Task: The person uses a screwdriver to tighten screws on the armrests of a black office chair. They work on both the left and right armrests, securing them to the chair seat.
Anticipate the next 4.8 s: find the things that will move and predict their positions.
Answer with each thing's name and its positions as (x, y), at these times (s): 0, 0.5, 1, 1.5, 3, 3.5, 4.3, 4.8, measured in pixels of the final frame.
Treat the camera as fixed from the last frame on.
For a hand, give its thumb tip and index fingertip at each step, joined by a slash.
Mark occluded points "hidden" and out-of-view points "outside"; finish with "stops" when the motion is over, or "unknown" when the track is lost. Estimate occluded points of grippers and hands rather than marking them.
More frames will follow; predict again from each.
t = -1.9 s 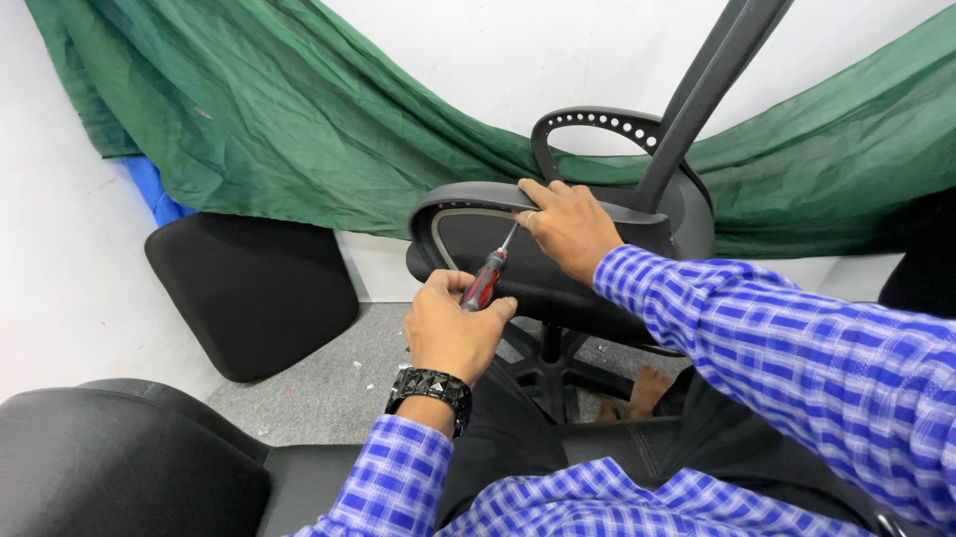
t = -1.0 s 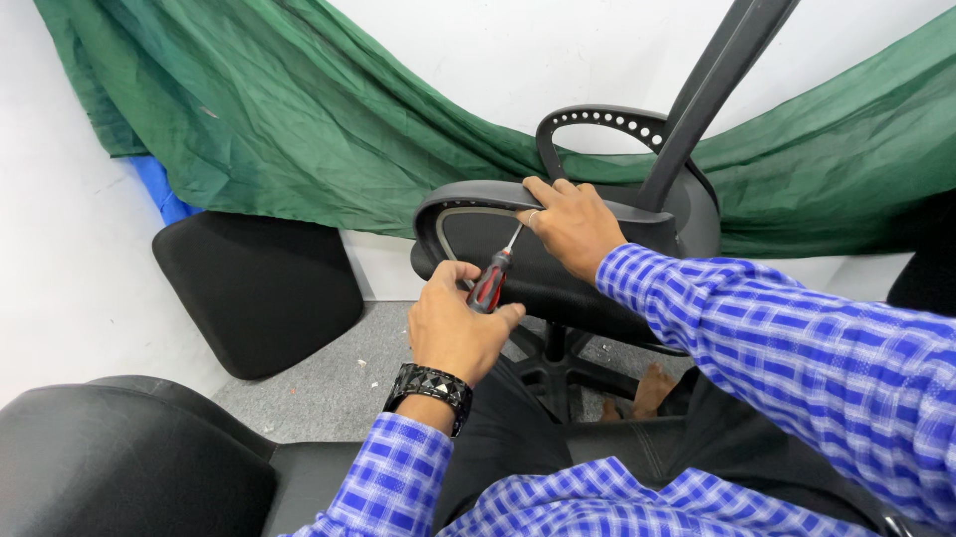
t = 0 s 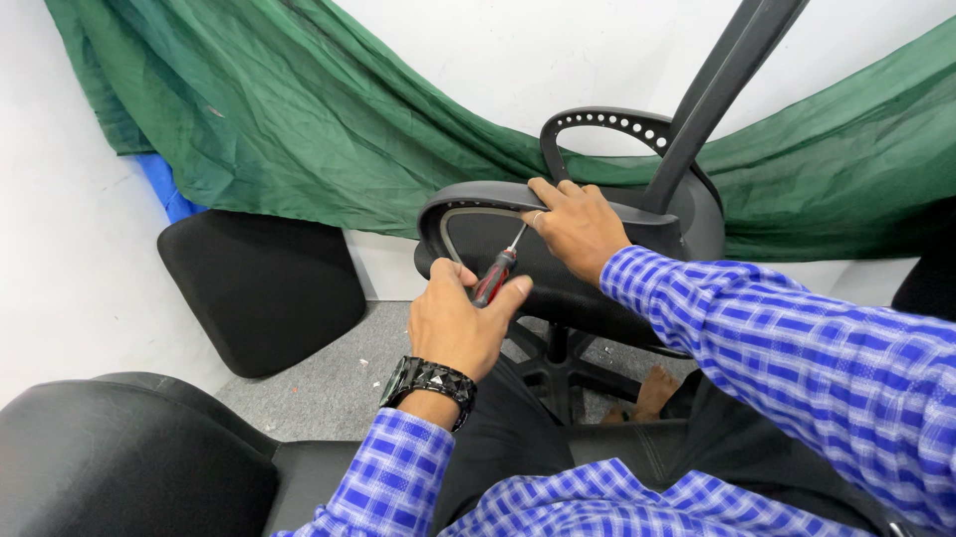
left hand: (512, 287)/(467, 286) (511, 303)/(466, 285) (502, 314)/(470, 271) (516, 301)/(460, 273) (497, 273)/(462, 291) (500, 274)/(462, 283) (502, 286)/(465, 274) (507, 282)/(471, 284)
right hand: (549, 229)/(526, 216) (549, 228)/(526, 214) (553, 228)/(527, 214) (554, 231)/(525, 215) (536, 228)/(527, 219) stops

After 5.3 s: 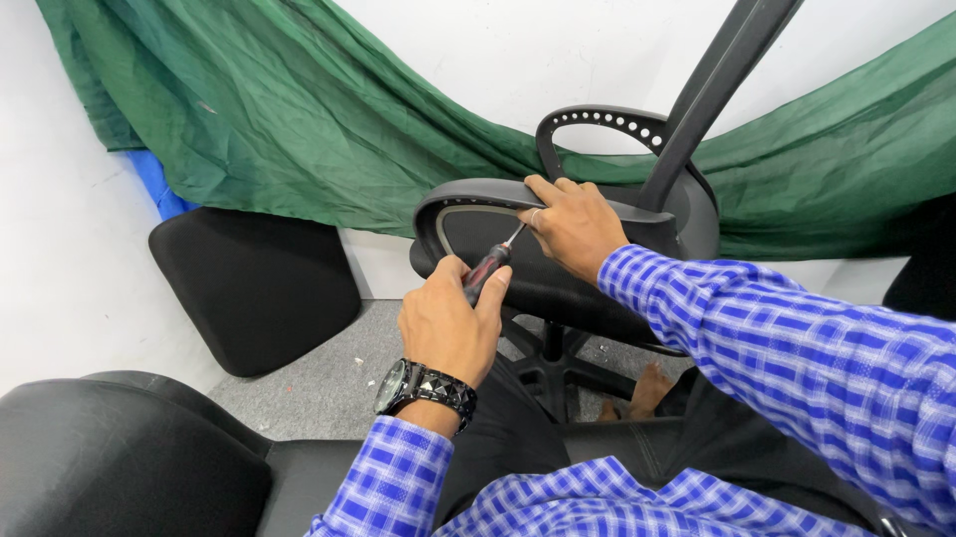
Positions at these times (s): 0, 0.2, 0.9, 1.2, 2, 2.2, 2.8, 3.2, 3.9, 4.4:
left hand: (507, 278)/(470, 286) (512, 292)/(462, 272) (509, 279)/(471, 290) (514, 288)/(463, 278) (506, 273)/(464, 281) (506, 284)/(464, 274) (504, 272)/(465, 279) (498, 275)/(456, 272) (497, 272)/(442, 268) (491, 273)/(448, 279)

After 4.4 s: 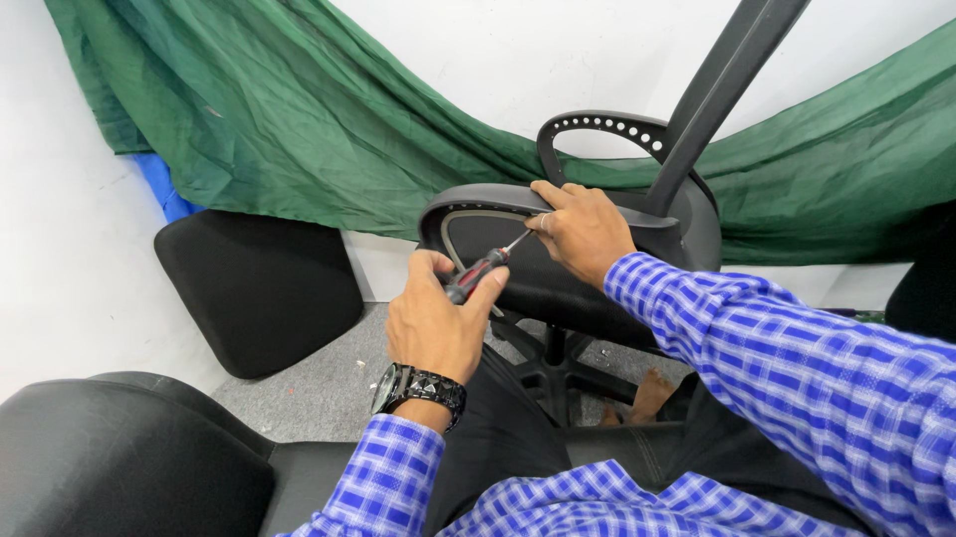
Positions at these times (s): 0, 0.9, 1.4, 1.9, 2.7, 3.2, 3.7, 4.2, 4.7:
left hand: (494, 274)/(451, 279) (505, 284)/(462, 289) (508, 300)/(460, 292) (505, 296)/(462, 291) (494, 281)/(470, 310) (504, 284)/(474, 313) (500, 287)/(468, 306) (500, 282)/(472, 299) (501, 290)/(469, 294)

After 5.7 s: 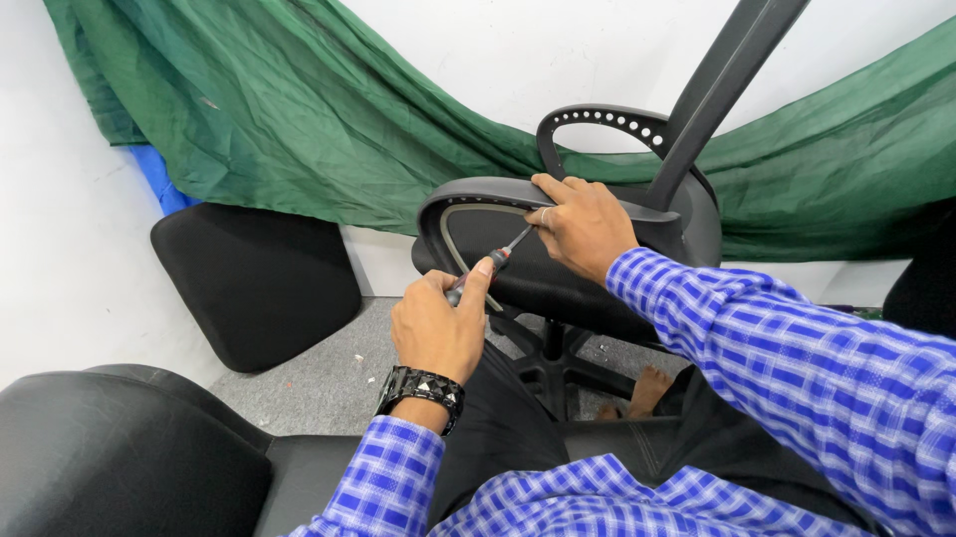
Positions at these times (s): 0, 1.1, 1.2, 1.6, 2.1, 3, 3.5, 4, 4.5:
screwdriver with red and black handle: (494, 260) (396, 242) (387, 245) (393, 254) (428, 262) (434, 275) (443, 281) (470, 292) (474, 291)
black mesh-back office chair: (581, 258) (578, 251) (582, 251) (591, 243) (594, 243) (582, 225) stops
left hand: (489, 267)/(466, 299) (438, 262)/(437, 307) (433, 261)/(431, 304) (435, 269)/(431, 310) (472, 281)/(469, 325) (474, 297)/(467, 337) (481, 301)/(476, 339) (507, 317)/(501, 358) (509, 316)/(504, 361)
right hand: (538, 229)/(532, 220) (572, 199)/(596, 190) (595, 181)/(613, 195) (653, 168)/(659, 178) (547, 207)/(585, 199) (670, 200)/(685, 202) (709, 209)/(718, 212) (714, 191)/(787, 162) (711, 211)/(719, 219)

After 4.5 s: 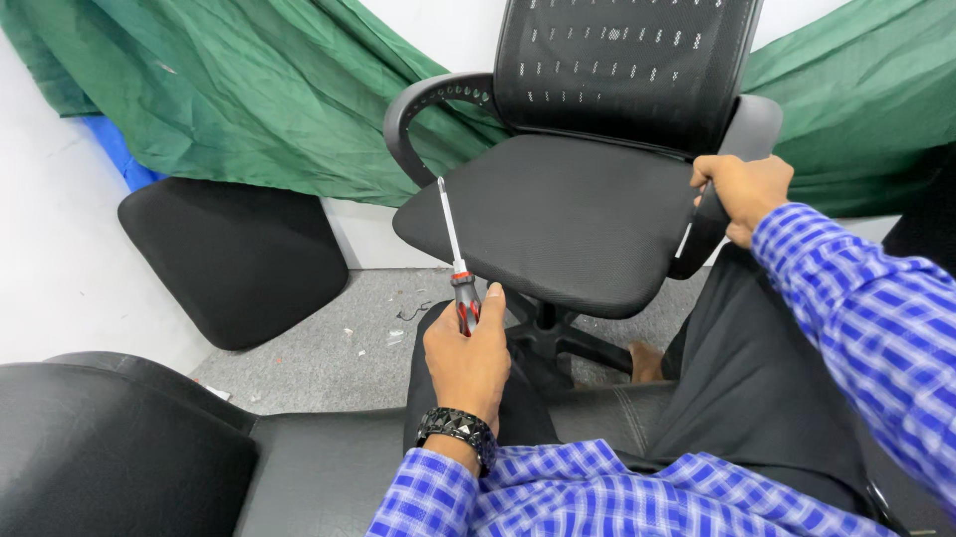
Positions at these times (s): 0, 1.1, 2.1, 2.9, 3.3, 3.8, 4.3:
screwdriver with red and black handle: (459, 264) (480, 271) (507, 250) (580, 217) (594, 220) (593, 234) (390, 180)
black mesh-back office chair: (568, 198) (610, 207) (570, 189) (583, 174) (554, 209) (565, 218) (576, 215)
left hand: (496, 289)/(492, 335) (515, 295)/(510, 337) (540, 273)/(535, 309) (593, 250)/(564, 282) (597, 247)/(570, 271) (593, 255)/(572, 273) (414, 199)/(401, 226)
right hand: (698, 175)/(707, 183) (771, 185)/(786, 183) (771, 178)/(790, 175) (857, 147)/(852, 153) (788, 181)/(787, 183) (777, 189)/(776, 192) (767, 196)/(769, 204)

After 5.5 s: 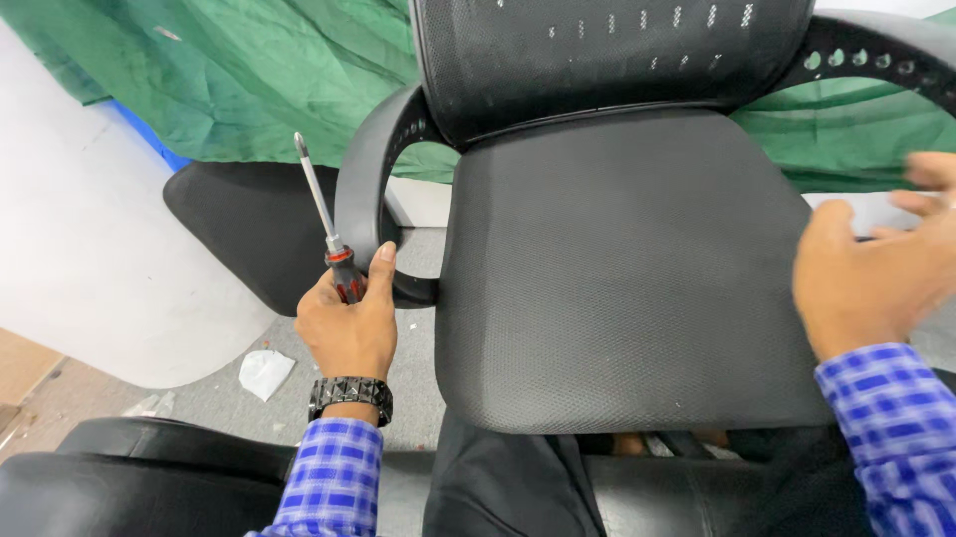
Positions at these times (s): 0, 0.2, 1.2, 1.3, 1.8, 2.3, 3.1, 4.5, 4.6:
screwdriver with red and black handle: (332, 236) (289, 260) (497, 291) (501, 298) (497, 293) (494, 289) stops
black mesh-back office chair: (620, 231) (633, 233) (653, 255) stops
left hand: (388, 246)/(369, 302) (348, 259)/(365, 302) (440, 289)/(404, 301) (430, 286)/(413, 298) (427, 288)/(416, 298) (424, 289)/(415, 300) (425, 293)/(415, 302) (426, 294)/(414, 310) (424, 295)/(412, 310)
right hand: (872, 221)/(912, 202) (601, 268)/(602, 253) (516, 316)/(533, 311) (516, 309)/(533, 311) (512, 304)/(521, 293) (508, 297)/(515, 289) (504, 275)/(527, 291) (511, 303)/(508, 274) (511, 300)/(507, 275)

